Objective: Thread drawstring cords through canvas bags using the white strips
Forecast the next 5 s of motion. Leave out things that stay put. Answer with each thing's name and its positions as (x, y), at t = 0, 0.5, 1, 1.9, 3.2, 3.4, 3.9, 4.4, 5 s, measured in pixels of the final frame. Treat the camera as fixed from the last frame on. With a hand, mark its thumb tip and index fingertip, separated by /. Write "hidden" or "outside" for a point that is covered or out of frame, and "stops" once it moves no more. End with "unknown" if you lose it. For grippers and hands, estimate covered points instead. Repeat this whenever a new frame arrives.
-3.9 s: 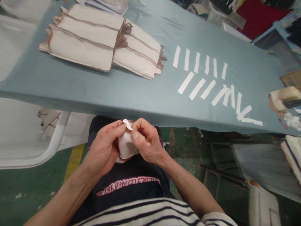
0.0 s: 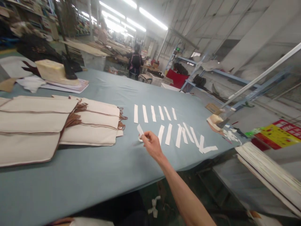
white fabric strip: (141, 132) (118, 225) outside outside outside outside outside outside outside
right hand: (139, 134)/(140, 137) (110, 213)/(117, 204) outside outside outside outside outside outside outside

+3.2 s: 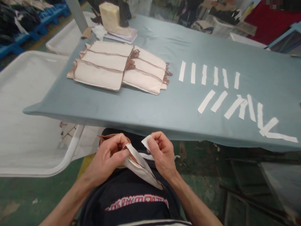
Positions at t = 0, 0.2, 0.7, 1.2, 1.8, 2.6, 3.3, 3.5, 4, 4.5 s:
cream canvas bag with brown lining: (137, 164) (133, 163) (127, 154) (128, 154) (127, 154) (126, 152) (131, 151) (126, 143) (133, 157) (135, 158)
white fabric strip: (148, 143) (140, 149) (142, 155) (139, 147) (140, 145) (140, 145) (134, 149) (135, 152) (138, 151) (141, 157)
left hand: (131, 150)/(125, 155) (131, 150)/(125, 159) (131, 145)/(129, 153) (133, 142)/(120, 155) (131, 141)/(117, 153) (131, 138)/(116, 150) (128, 146)/(130, 150) (129, 147)/(132, 151) (129, 143)/(130, 146) (138, 142)/(129, 146)
right hand: (143, 137)/(148, 143) (139, 143)/(143, 149) (138, 149)/(145, 155) (135, 142)/(139, 147) (133, 141)/(137, 146) (132, 140)/(139, 145) (124, 143)/(138, 147) (123, 144)/(138, 147) (127, 136)/(140, 143) (122, 146)/(138, 146)

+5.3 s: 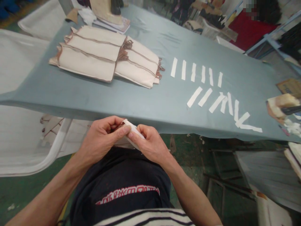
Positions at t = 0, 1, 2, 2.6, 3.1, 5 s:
cream canvas bag with brown lining: (125, 141) (119, 143) (129, 153) (129, 150) (128, 150) (118, 152)
white fabric strip: (135, 131) (131, 178) (128, 177) (127, 176) (128, 174) (126, 182)
left hand: (131, 128)/(126, 131) (129, 138)/(117, 146) (119, 127)/(117, 136) (119, 132)/(116, 139) (112, 133)/(116, 139) (105, 136)/(105, 154)

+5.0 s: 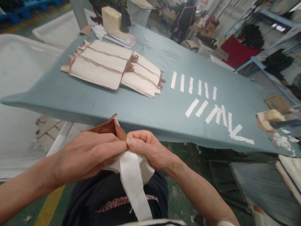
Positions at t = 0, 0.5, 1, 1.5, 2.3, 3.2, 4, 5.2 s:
cream canvas bag with brown lining: (127, 157) (118, 163) (123, 151) (132, 151) (135, 148) (143, 150) (133, 165) (132, 164)
white fabric strip: (135, 185) (138, 185) (129, 184) (141, 181) (148, 193) (173, 139) hidden hidden
left hand: (117, 142)/(112, 159) (123, 145)/(113, 161) (112, 139)/(110, 150) (133, 138)/(112, 155) (145, 153)/(126, 179) (128, 133)/(118, 143) (135, 134)/(129, 144) (136, 133)/(130, 143)
right hand: (117, 148)/(134, 151) (117, 165)/(140, 156) (118, 152)/(132, 153) (133, 146)/(141, 150) (151, 164)/(153, 162) (163, 116)/(170, 127) (130, 148)/(143, 138) (133, 133)/(141, 134)

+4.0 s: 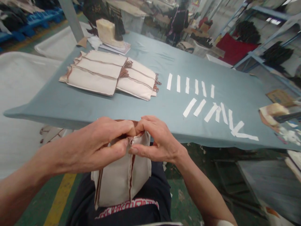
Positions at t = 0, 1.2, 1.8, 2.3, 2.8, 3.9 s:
left hand: (126, 138)/(120, 149) (128, 137)/(124, 147) (126, 140)/(126, 148) (123, 135)/(123, 144) (119, 134)/(118, 146) (118, 130)/(108, 145)
right hand: (122, 153)/(137, 141) (126, 137)/(135, 137) (132, 135)/(133, 138) (130, 135)/(135, 139) (123, 138)/(132, 134) (120, 137)/(122, 135)

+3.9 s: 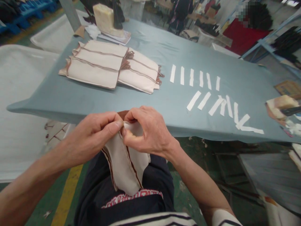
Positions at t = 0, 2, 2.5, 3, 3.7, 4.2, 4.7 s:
cream canvas bag with brown lining: (126, 158) (140, 157) (139, 151) (137, 153) (138, 158) (136, 157) (134, 158)
right hand: (124, 130)/(127, 128) (122, 134)/(141, 138) (132, 128)/(141, 137) (128, 138)/(142, 140) (133, 146)/(144, 146) (131, 137)/(143, 140) (124, 151)/(145, 146)

